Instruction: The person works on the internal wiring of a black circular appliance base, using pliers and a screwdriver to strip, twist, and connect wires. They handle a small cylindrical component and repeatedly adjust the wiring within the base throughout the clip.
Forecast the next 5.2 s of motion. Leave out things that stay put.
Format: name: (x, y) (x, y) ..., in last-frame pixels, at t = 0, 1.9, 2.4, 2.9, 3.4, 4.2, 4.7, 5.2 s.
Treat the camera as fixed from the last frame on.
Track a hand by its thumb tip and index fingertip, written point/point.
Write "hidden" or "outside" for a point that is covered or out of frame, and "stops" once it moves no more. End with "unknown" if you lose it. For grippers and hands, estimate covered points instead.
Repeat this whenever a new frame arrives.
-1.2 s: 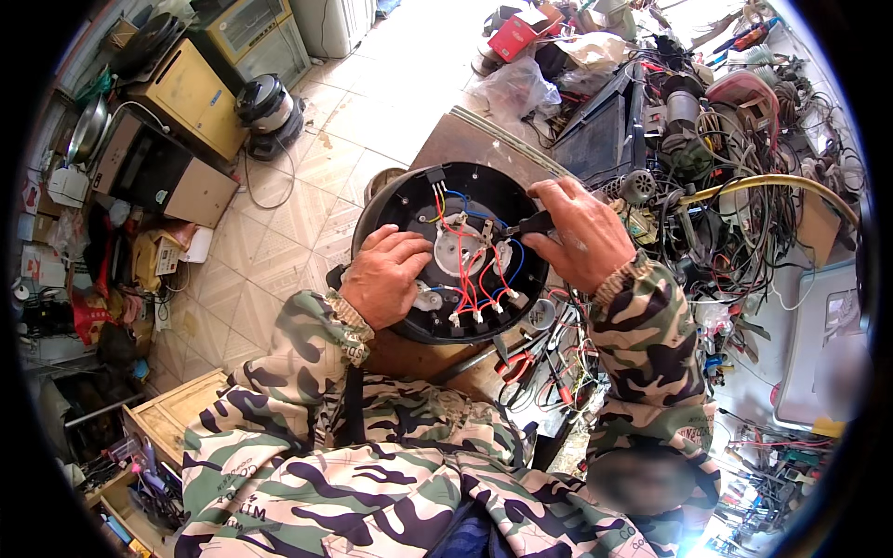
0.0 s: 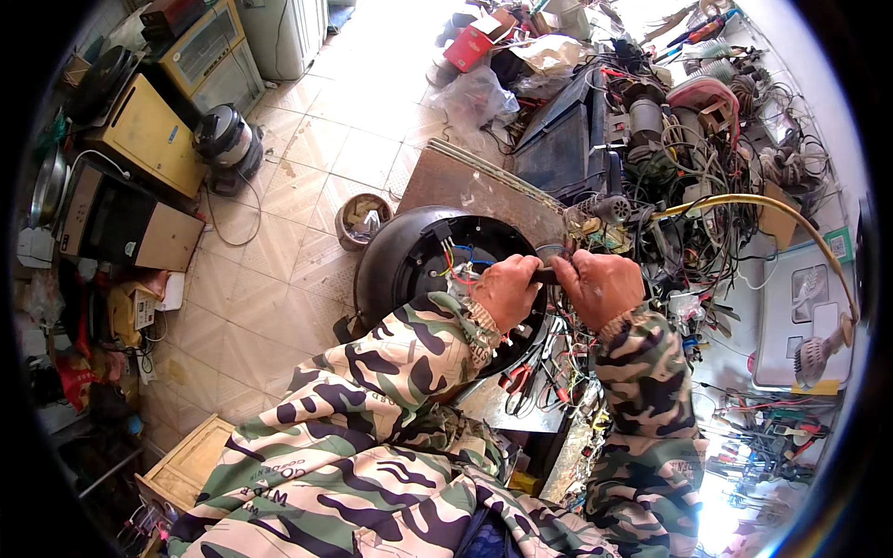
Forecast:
black-handled screwdriver: (544, 275) (541, 272) (541, 272) (507, 265) (462, 263) stops
left hand: (533, 282)/(535, 267) (521, 280)/(530, 269) (518, 278)/(526, 266) (462, 278)/(483, 258) (430, 267)/(447, 257) (440, 278)/(446, 265) stops
right hand: (552, 270)/(577, 268) (536, 271)/(568, 273) (543, 267)/(572, 274) (510, 269)/(530, 252) (467, 270)/(486, 250) (453, 284)/(483, 262) (454, 270)/(481, 247) (463, 265)/(493, 256)

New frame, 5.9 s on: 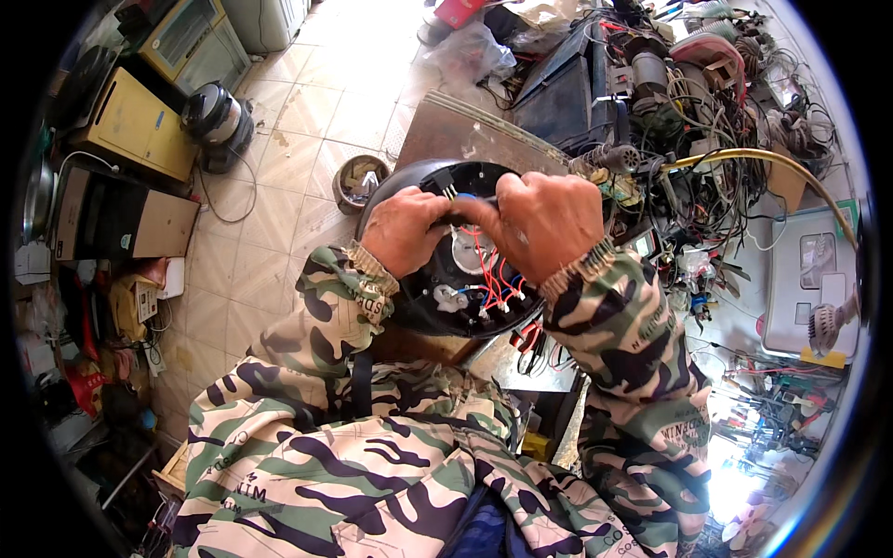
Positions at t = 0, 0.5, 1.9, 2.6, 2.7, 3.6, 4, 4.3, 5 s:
black-handled screwdriver: (463, 212) (468, 211) (448, 192) (468, 209) (469, 214) (457, 203) stops
right hand: (470, 220)/(510, 205) (460, 222)/(499, 201) (441, 220)/(473, 189) (463, 212)/(506, 202) (468, 213)/(515, 210) (460, 207)/(491, 195) (459, 202)/(486, 193) (462, 209)/(488, 195) (466, 196)/(497, 194)

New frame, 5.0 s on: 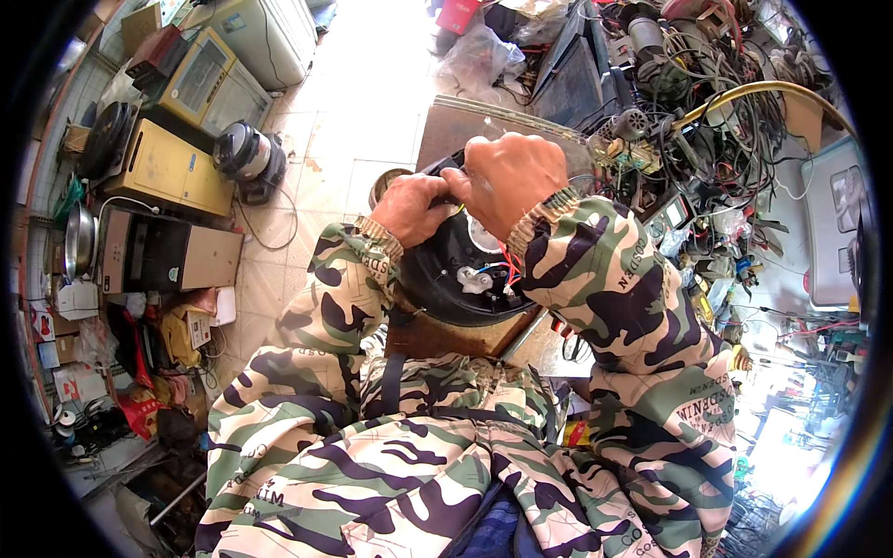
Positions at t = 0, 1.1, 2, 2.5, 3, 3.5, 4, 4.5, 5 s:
black-handled screwdriver: (452, 193) (524, 330) (524, 330) (524, 330) (524, 330) hidden hidden hidden hidden
left hand: (450, 209)/(456, 194) (457, 292)/(455, 272) (451, 291)/(452, 286) (447, 289)/(445, 283) (453, 292)/(449, 273) (453, 289)/(450, 274) (458, 290)/(454, 276) stops
right hand: (453, 177)/(484, 171) (583, 323)/(589, 324) (568, 327)/(583, 298) (560, 296)/(567, 269) (585, 257)/(585, 252) (485, 281)/(479, 269) (482, 280)/(480, 273) (482, 279)/(476, 270) (524, 261)/(522, 247)

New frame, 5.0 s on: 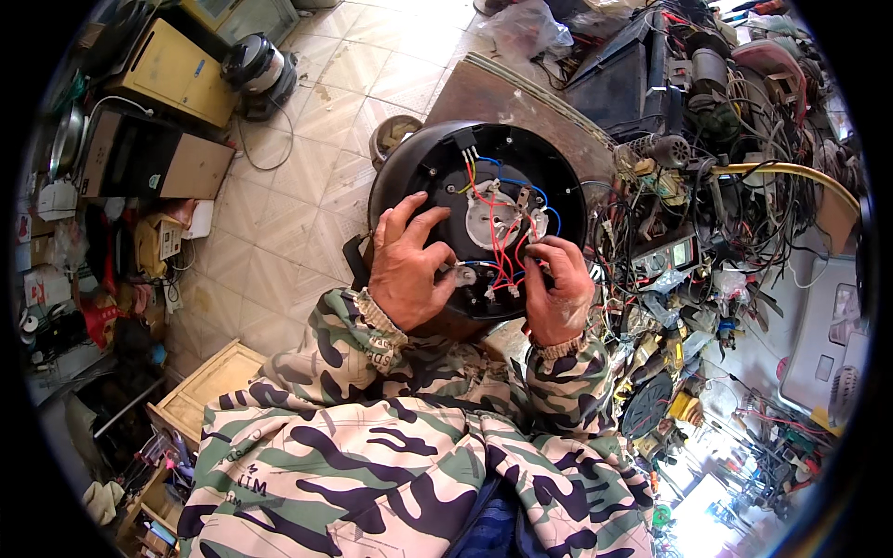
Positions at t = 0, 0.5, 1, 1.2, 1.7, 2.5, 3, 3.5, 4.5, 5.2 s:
left hand: (444, 272)/(446, 261) (445, 272)/(444, 262) (446, 271)/(445, 261) (445, 273)/(443, 262) (437, 240)/(437, 232) (456, 199)/(469, 175) (454, 199)/(465, 175) (454, 199)/(458, 185) (460, 204)/(461, 194) (461, 208)/(464, 193)
right hand: (523, 262)/(526, 247) (486, 277)/(482, 265) (481, 284)/(482, 279) (483, 279)/(479, 268) (520, 194)/(523, 184) (499, 178)/(510, 180) (497, 180)/(512, 183) (496, 214)/(514, 212) (488, 246)/(501, 247) (485, 247)/(498, 246)

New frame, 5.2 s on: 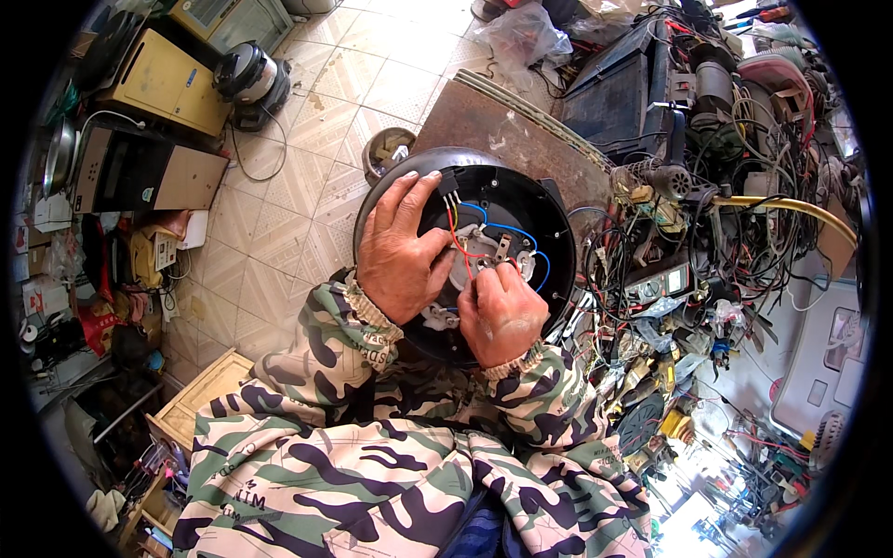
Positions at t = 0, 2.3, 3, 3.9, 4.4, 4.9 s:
left hand: (444, 251)/(446, 236) (434, 248)/(452, 229) (439, 248)/(452, 230) (438, 250)/(450, 231) (503, 291)/(505, 272) (499, 284)/(497, 268)
right hand: (468, 291)/(481, 291) (537, 243)/(541, 242) (535, 254)/(539, 251) (520, 294)/(532, 292) (528, 304)/(540, 295) (515, 295)/(526, 272)

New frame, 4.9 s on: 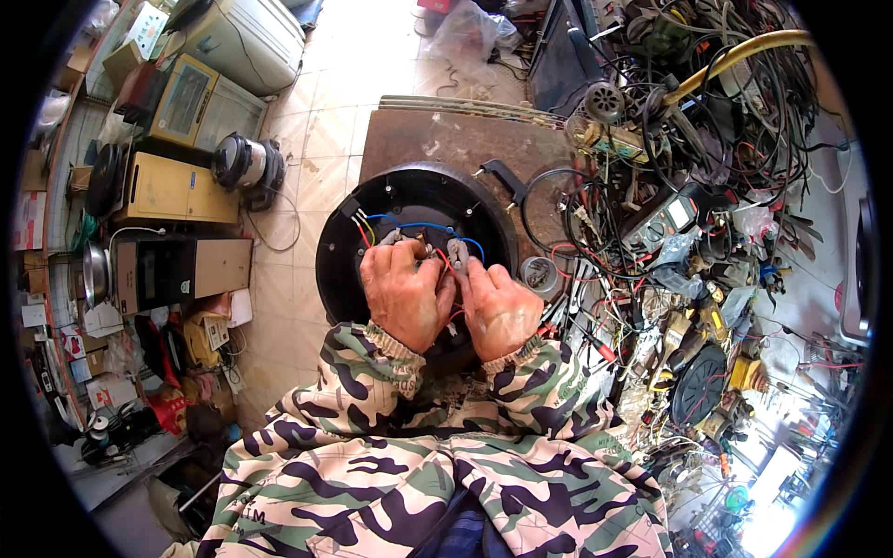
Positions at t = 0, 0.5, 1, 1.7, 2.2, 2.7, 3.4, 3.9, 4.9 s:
small gray cylindrical cup of screws: (540, 276) (540, 276) (540, 276) (540, 276) (540, 276) (540, 276) (547, 293) (502, 378) (476, 399)
left hand: (446, 279)/(437, 264) (446, 280)/(439, 266) (446, 282)/(443, 271) (449, 282)/(443, 273) (449, 284)/(444, 272) (410, 343)/(412, 331) (486, 389)/(490, 374) (469, 337)/(521, 349) (456, 362)/(498, 380)
right hand: (466, 285)/(469, 259) (463, 282)/(469, 279) (468, 293)/(470, 281) (469, 298)/(467, 276) (468, 297)/(466, 265) (530, 344)/(544, 349) (536, 312)/(564, 271) (504, 411)/(538, 381) (485, 422)/(477, 411)

